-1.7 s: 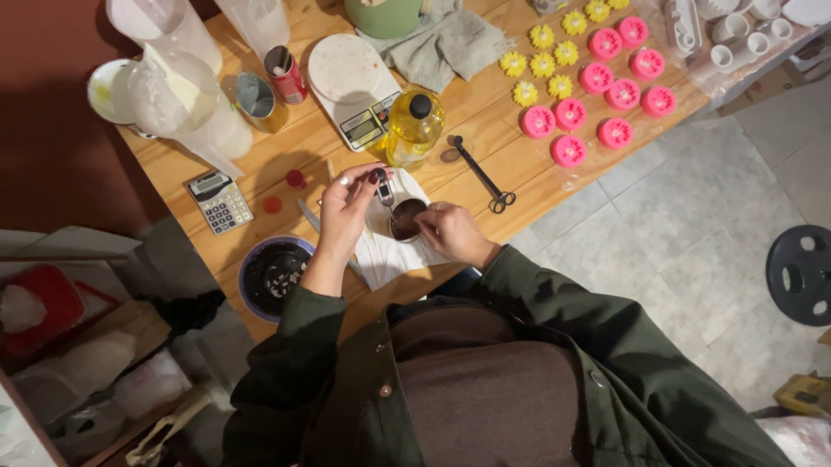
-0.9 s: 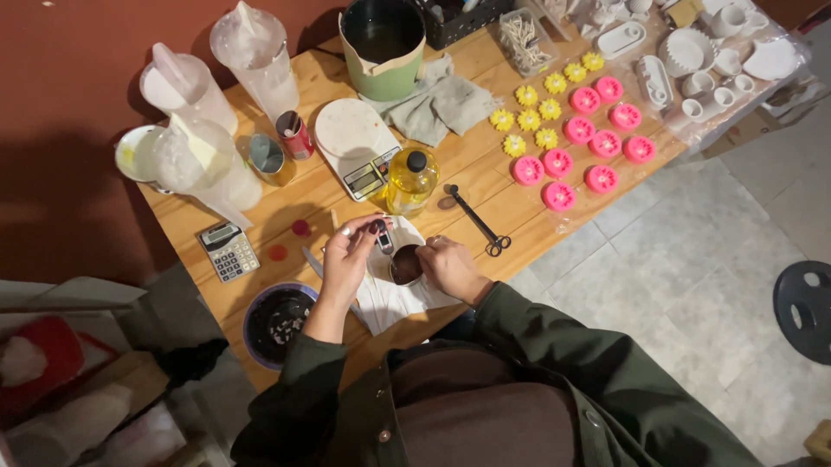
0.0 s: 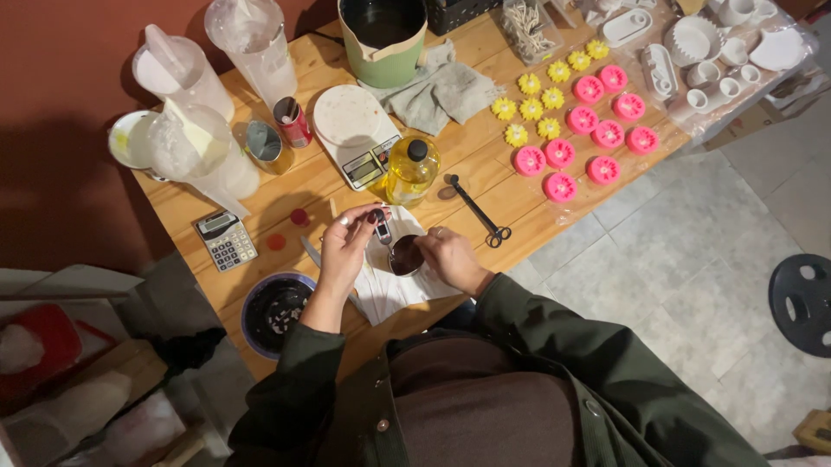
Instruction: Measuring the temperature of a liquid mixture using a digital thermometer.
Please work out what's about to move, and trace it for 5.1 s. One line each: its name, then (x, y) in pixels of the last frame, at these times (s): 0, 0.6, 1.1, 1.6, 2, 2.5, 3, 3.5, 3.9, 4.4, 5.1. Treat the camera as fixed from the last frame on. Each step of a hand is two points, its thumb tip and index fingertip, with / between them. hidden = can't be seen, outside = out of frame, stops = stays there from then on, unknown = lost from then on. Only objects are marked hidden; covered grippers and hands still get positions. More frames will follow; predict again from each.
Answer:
right hand: (422, 250)/(418, 244) (424, 248)/(420, 242) (422, 249)/(415, 242) (422, 248)/(416, 242) (419, 256)/(412, 249) (416, 257)/(411, 251) (416, 253)/(411, 247) (415, 256)/(412, 251) (411, 262)/(406, 257) (408, 258)/(404, 253) (415, 251)/(414, 248)

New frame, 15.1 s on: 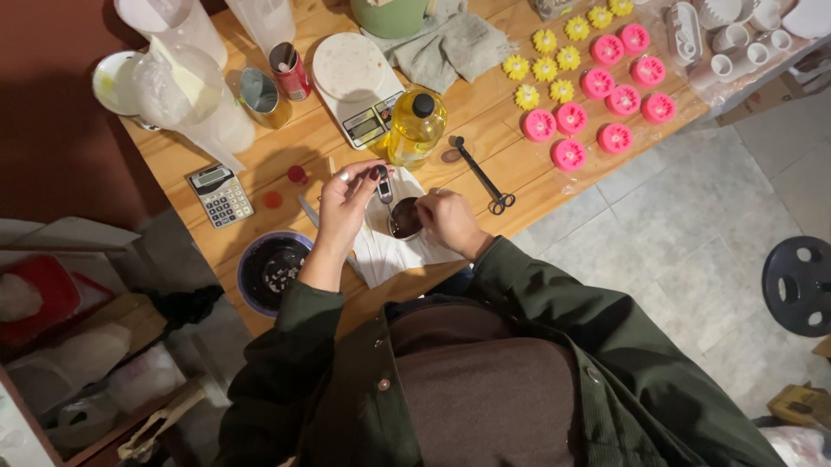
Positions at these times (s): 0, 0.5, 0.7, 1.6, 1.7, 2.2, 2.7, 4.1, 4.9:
thin wooden stirring stick: (413, 208) (409, 215) (408, 216) (413, 211) (414, 206) (413, 209) (410, 214) (402, 225) (409, 213)
left hand: (376, 174)/(382, 165) (376, 173)/(382, 164) (376, 173)/(382, 164) (380, 176)/(384, 167) (380, 180)/(384, 169) (382, 194)/(385, 183) stops
right hand: (421, 212)/(419, 209) (418, 219)/(415, 215) (419, 223)/(416, 217) (420, 214)/(419, 210) (422, 210)/(419, 205) (420, 214)/(417, 208) (417, 223)/(414, 216) (413, 236)/(406, 225) (415, 220)/(413, 214)

